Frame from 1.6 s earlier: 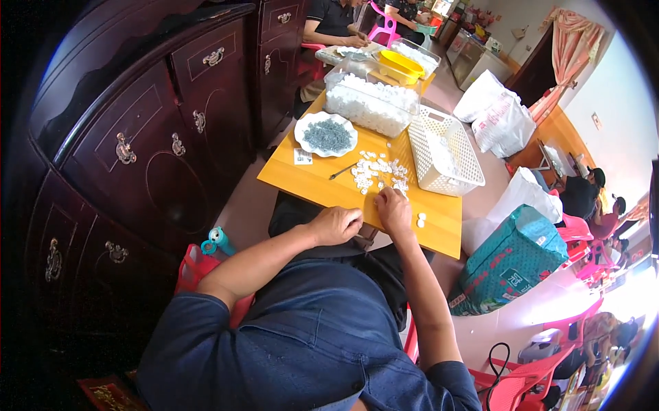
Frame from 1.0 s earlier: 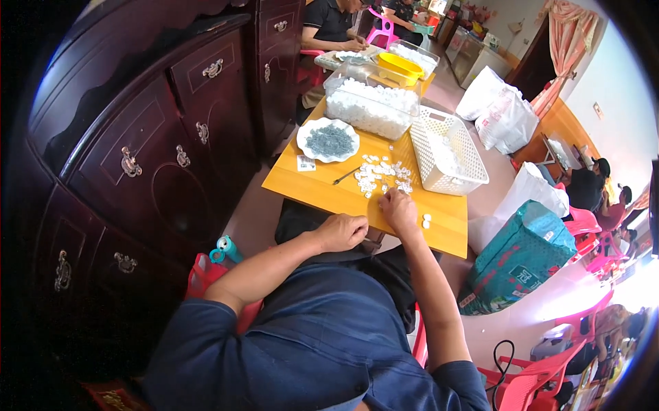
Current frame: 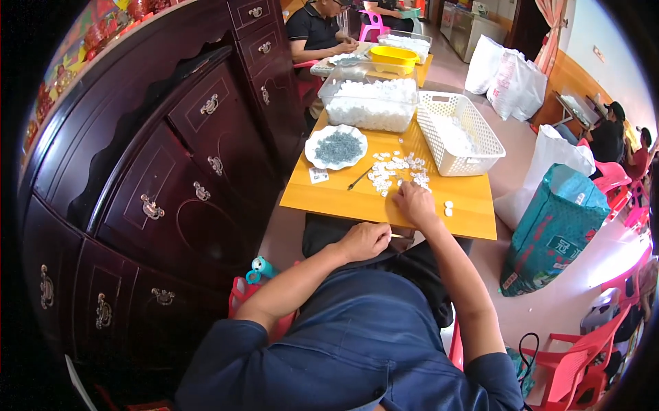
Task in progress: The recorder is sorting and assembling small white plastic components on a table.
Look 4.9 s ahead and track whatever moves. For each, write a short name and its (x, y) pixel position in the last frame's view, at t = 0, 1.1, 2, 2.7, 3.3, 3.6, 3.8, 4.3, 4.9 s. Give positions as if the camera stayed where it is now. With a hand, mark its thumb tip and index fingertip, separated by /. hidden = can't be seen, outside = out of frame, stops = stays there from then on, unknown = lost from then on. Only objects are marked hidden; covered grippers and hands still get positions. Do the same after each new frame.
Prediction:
right hand: (395, 196)/(404, 192) (394, 197)/(402, 193) (396, 235)/(396, 240) (397, 235)/(397, 245) (399, 227)/(398, 229) (398, 230)/(397, 229) (398, 231)/(396, 228) (396, 230)/(392, 232) (396, 229)/(392, 233)

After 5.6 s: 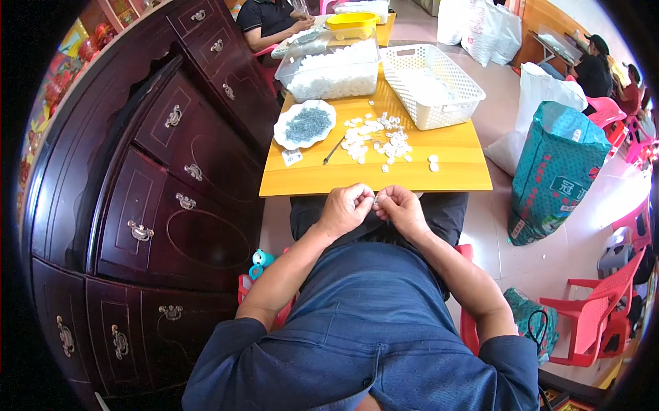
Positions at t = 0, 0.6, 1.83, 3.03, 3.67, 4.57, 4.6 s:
small round white plastic housing: (377, 202) (381, 196) (397, 180) (403, 177) (390, 183) (386, 188) (386, 187)
left hand: (369, 198)/(369, 198) (363, 190)/(364, 183) (389, 154)/(384, 154) (410, 212)/(411, 207) (374, 181)/(375, 173) (376, 189)/(379, 178) (376, 189)/(379, 178)
right hand: (379, 196)/(377, 200) (385, 191)/(382, 195) (401, 175)/(399, 177) (408, 174)/(404, 174) (395, 179)/(392, 181) (390, 185)/(388, 187) (390, 185)/(388, 187)

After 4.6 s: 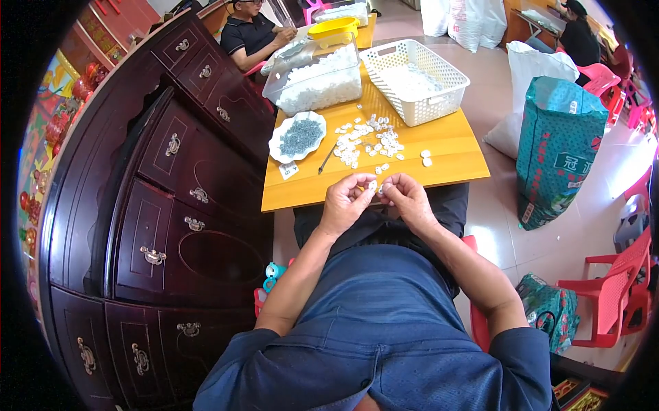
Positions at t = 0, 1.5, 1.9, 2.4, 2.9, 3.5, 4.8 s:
small round white plastic housing: (381, 189) (377, 194) (377, 194) (377, 194) (375, 191) (398, 180) (444, 154)
small white plastic cover: (372, 185) (376, 194) (376, 193) (376, 193) (374, 190) (398, 179) (444, 153)
left hand: (371, 192)/(373, 181) (381, 200)/(380, 187) (380, 200)/(379, 185) (379, 197)/(379, 187) (379, 194)/(377, 184) (378, 186)/(376, 173) (365, 161)/(370, 159)
right hand: (385, 186)/(383, 188) (385, 188)/(377, 194) (385, 188)/(379, 194) (384, 189)/(377, 195) (384, 187)/(375, 193) (402, 175)/(399, 184) (448, 144)/(454, 143)

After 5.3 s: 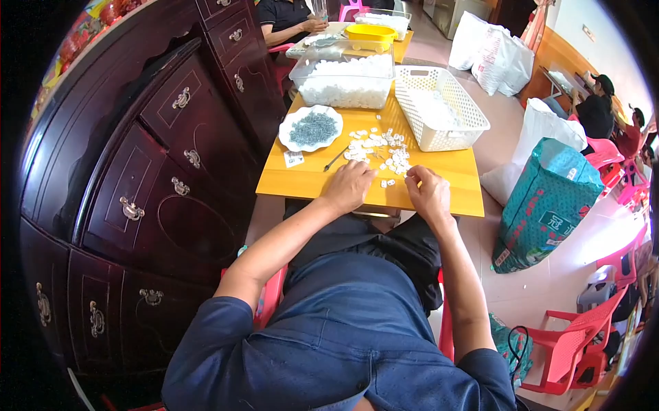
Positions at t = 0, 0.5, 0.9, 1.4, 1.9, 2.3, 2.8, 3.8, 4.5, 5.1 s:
small round white plastic housing: (391, 182) (391, 182) (391, 182) (391, 182) (391, 182) (391, 182) (391, 182) hidden (387, 192) (384, 197)
left hand: (367, 183)/(376, 174) (367, 182)/(373, 172) (372, 184)/(378, 172) (370, 190)/(376, 179) (371, 208)/(371, 200) (371, 206)/(368, 202) (335, 152)/(331, 154) (352, 157)/(354, 161) (376, 180)/(379, 183) (379, 190)/(381, 188)
right hand: (412, 179)/(413, 176) (413, 184)/(414, 183) (413, 186)/(416, 184) (411, 187)/(413, 185) (403, 189)/(404, 188) (394, 194)/(394, 193) (400, 191)/(401, 189) (395, 184)/(399, 184) (390, 186)/(386, 190) (386, 190)/(383, 194)

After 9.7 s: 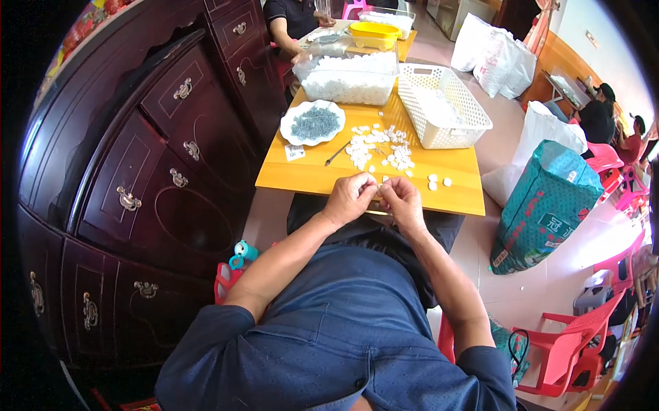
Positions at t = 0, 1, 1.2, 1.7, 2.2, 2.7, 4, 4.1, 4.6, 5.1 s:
small round white plastic housing: (381, 188) (434, 165) (434, 165) (429, 167) (415, 172) (387, 180) (384, 183) stops
small white plastic cover: hidden hidden hidden hidden (380, 159) (373, 175) (369, 176) (369, 176) (373, 180) (374, 182)
left hand: (374, 186)/(372, 187) (399, 166)/(400, 161) (399, 164)/(400, 161) (400, 164)/(397, 161) (380, 156)/(383, 154) (375, 180)/(374, 169) (367, 177)/(371, 170) (368, 180)/(372, 171) (370, 184)/(376, 173) (371, 186)/(379, 175)
right hand: (382, 187)/(382, 188) (438, 164)/(438, 161) (437, 164)/(437, 158) (433, 166)/(432, 161) (419, 169)/(417, 166) (392, 179)/(390, 177) (388, 183)/(386, 181) (387, 183)/(385, 181) stops

